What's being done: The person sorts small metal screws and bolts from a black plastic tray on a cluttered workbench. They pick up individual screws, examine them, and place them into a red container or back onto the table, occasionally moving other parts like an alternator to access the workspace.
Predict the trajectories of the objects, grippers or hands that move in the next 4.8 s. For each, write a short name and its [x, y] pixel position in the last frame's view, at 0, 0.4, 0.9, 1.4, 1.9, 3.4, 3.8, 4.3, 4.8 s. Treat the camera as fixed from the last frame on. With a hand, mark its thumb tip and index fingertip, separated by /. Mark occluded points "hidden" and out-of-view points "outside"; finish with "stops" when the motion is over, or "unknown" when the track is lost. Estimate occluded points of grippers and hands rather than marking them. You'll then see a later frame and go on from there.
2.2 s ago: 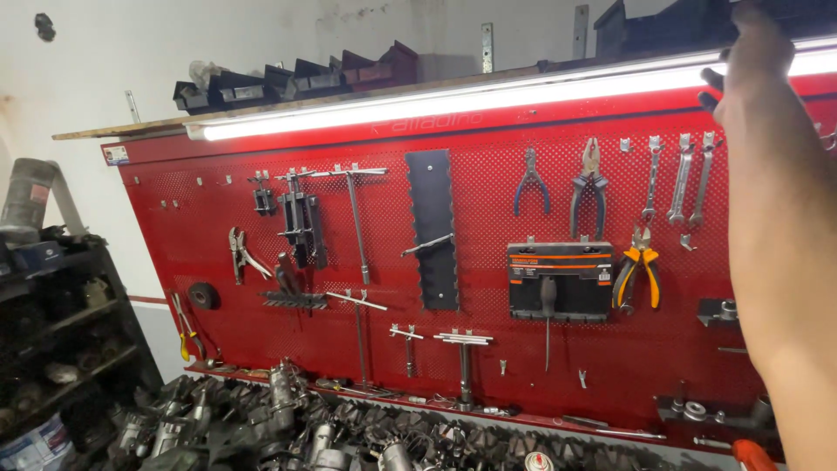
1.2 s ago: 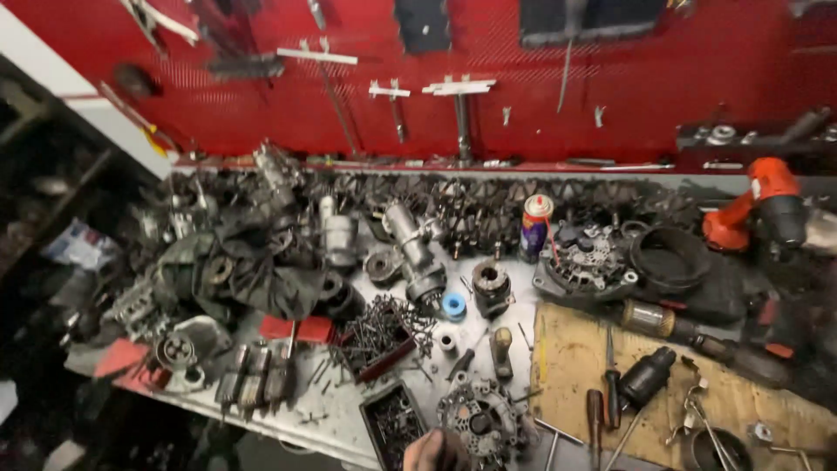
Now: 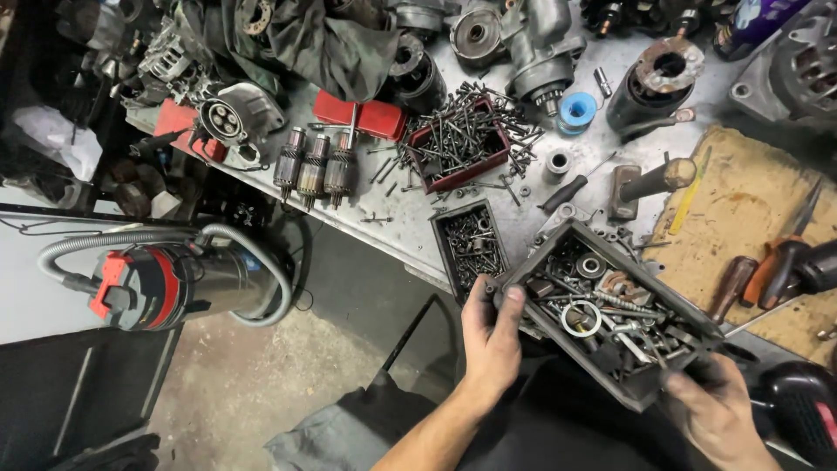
large black parts bin with mixed hardware: [609, 311] [566, 311] [481, 311] [427, 286] [421, 287] [428, 286] [425, 283] [417, 279] [429, 273]
left hand: [518, 292]/[517, 302] [488, 276]/[475, 285] [434, 250]/[405, 247] [423, 235]/[408, 223] [419, 233]/[402, 226] [415, 229]/[394, 222] [413, 232]/[399, 226] [402, 233]/[381, 222] [398, 217]/[403, 197]
right hand: [677, 384]/[673, 370] [619, 400]/[629, 377] [524, 405]/[555, 333] [415, 340]/[441, 274] [407, 335]/[423, 261] [423, 300]/[426, 248] [407, 331]/[418, 317] [408, 355]/[413, 327] [446, 328]/[473, 307]

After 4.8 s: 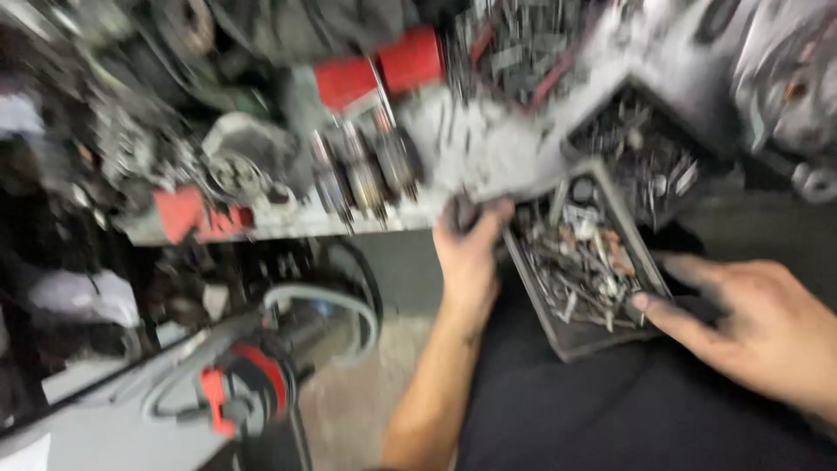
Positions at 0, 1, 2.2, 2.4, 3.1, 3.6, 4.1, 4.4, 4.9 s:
large black parts bin with mixed hardware: [585, 262] [626, 299] [622, 299] [619, 297] [626, 305] [629, 302] [632, 308] stops
left hand: [502, 214]/[489, 188] [572, 277]/[547, 253] [564, 282]/[573, 253] [558, 281]/[541, 259] [567, 286]/[578, 263] [573, 287]/[560, 269] [577, 294]/[533, 275] [581, 294]/[541, 277] [585, 292]/[541, 275]
right hand: [654, 317]/[666, 273] [683, 334]/[666, 288] [633, 377]/[651, 334] [630, 394]/[650, 380] [634, 397]/[628, 361] [610, 353]/[646, 284] [629, 394]/[602, 348] [603, 385]/[609, 322] [602, 384]/[625, 292]

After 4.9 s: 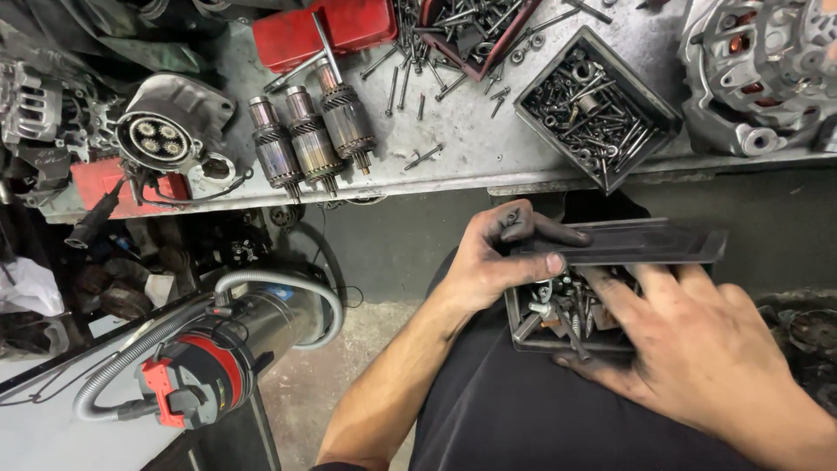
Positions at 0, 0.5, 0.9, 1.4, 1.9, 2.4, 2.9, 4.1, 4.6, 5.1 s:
large black parts bin with mixed hardware: [611, 284] [609, 285] [616, 289] [614, 295] [618, 294] [615, 289] [611, 288] [680, 318] [775, 302] [834, 291]
left hand: [558, 267]/[513, 251] [554, 258]/[529, 248] [567, 276]/[574, 253] [568, 280]/[523, 265] [580, 272]/[558, 265] [575, 258]/[546, 256] [572, 253]/[578, 242] [620, 227]/[619, 221] [538, 215]/[551, 215] [498, 200]/[512, 207]
right hand: [576, 362]/[599, 266] [601, 364]/[626, 315] [611, 361]/[631, 320] [618, 392]/[633, 376] [617, 385]/[627, 317] [593, 372]/[598, 310] [609, 373]/[627, 319] unknown

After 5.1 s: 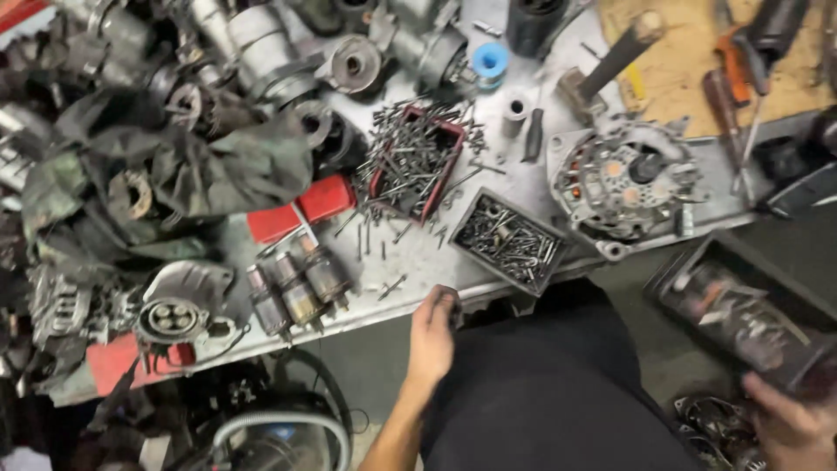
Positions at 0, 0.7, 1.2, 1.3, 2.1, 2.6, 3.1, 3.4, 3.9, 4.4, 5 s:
large black parts bin with mixed hardware: [748, 318] [721, 183] hidden hidden hidden hidden hidden hidden hidden hidden hidden
long thin dark bolt: hidden hidden [463, 299] [481, 313] [442, 269] stops
thin steel bolt: [391, 287] [391, 287] [391, 287] [391, 287] [435, 301] [465, 311] [497, 306] [500, 309] [502, 312] [518, 335] [523, 333]
small steel nut: hidden hidden hidden hidden [561, 324] [525, 304] [521, 306] [521, 311] [521, 313] [530, 333] [534, 330]
left hand: [447, 301]/[461, 304] [452, 288]/[441, 279] [481, 305]/[478, 297] [503, 322]/[505, 313] [415, 295]/[401, 278] [455, 299]/[438, 269] [477, 306]/[464, 286] [480, 308]/[469, 295] [487, 315]/[474, 306] [512, 345]/[518, 329] [505, 350]/[515, 325]
right hand: [754, 406]/[778, 368] [706, 237]/[706, 264] [604, 343]/[609, 313] [548, 351]/[543, 321] [567, 335]/[570, 320] [534, 319]/[534, 296] [528, 323]/[528, 305] [524, 323]/[526, 308] [528, 323]/[534, 307] [546, 341]/[538, 326] [547, 338]/[544, 326]

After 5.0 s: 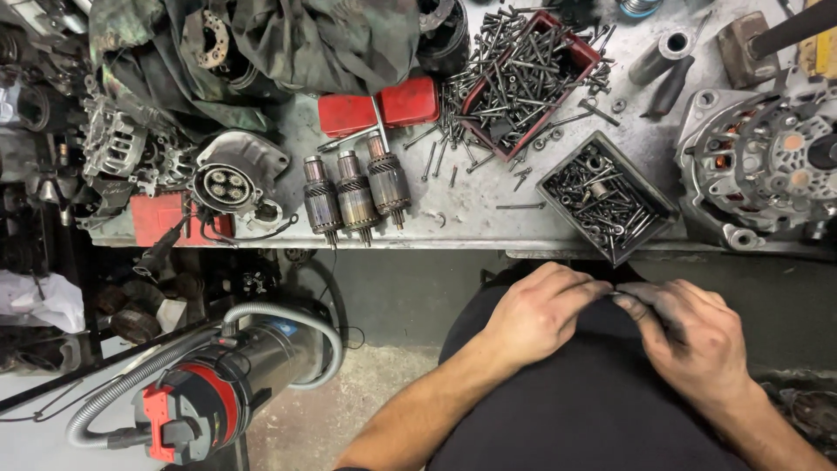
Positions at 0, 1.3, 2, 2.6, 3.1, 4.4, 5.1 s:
thin steel bolt: [611, 292] [628, 294] [623, 298] [616, 302] [613, 308] [604, 297] [598, 313]
small steel nut: [615, 293] [640, 295] [629, 299] [624, 303] [621, 307] [611, 296] [603, 314]
left hand: [581, 304]/[605, 282] [611, 304]/[615, 289] [599, 307]/[617, 293] [598, 308]/[609, 301] [597, 309]/[607, 310] [594, 308]/[598, 298] [588, 321]/[596, 315]
right hand: [626, 305]/[630, 292] [634, 310]/[649, 288] [633, 315]/[648, 304] [623, 320]/[633, 316] [626, 325]/[629, 314] [614, 310]/[616, 299] [618, 333]/[620, 320]

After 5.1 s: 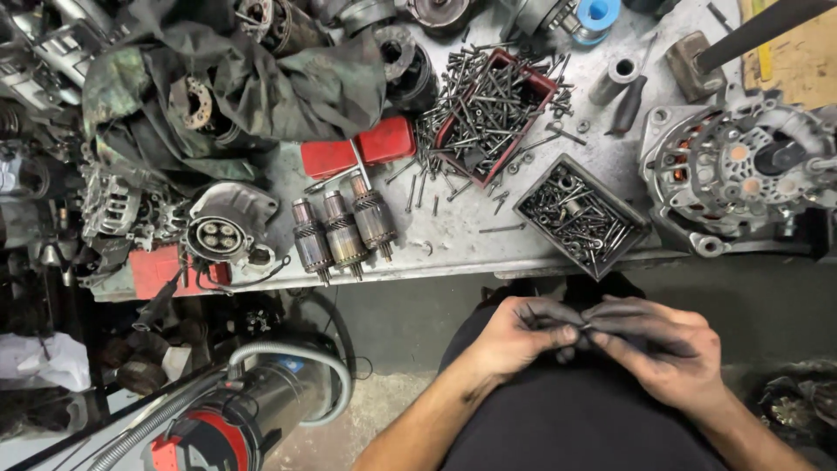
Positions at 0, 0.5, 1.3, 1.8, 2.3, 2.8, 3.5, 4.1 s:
thin steel bolt: [581, 327] [578, 328] [461, 238] stops
long steel bolt: [421, 190] [421, 190] [424, 190] [486, 235] [593, 313] [602, 313] hidden hidden
small steel nut: [586, 327] [586, 328] [615, 290] [624, 292] [620, 303] [624, 305] [717, 307] [729, 300]
left hand: [573, 335]/[581, 328] [565, 339]/[571, 323] [431, 218]/[423, 207] [476, 253]/[478, 248] [560, 325]/[563, 322] [564, 325]/[567, 321] [718, 241]/[738, 220] [764, 238]/[781, 224]
right hand: [602, 344]/[602, 332] [603, 341]/[599, 331] [626, 299]/[623, 280] [632, 307]/[634, 292] [618, 321]/[629, 305] [620, 320]/[633, 311] [714, 323]/[726, 312] [727, 315]/[739, 301]

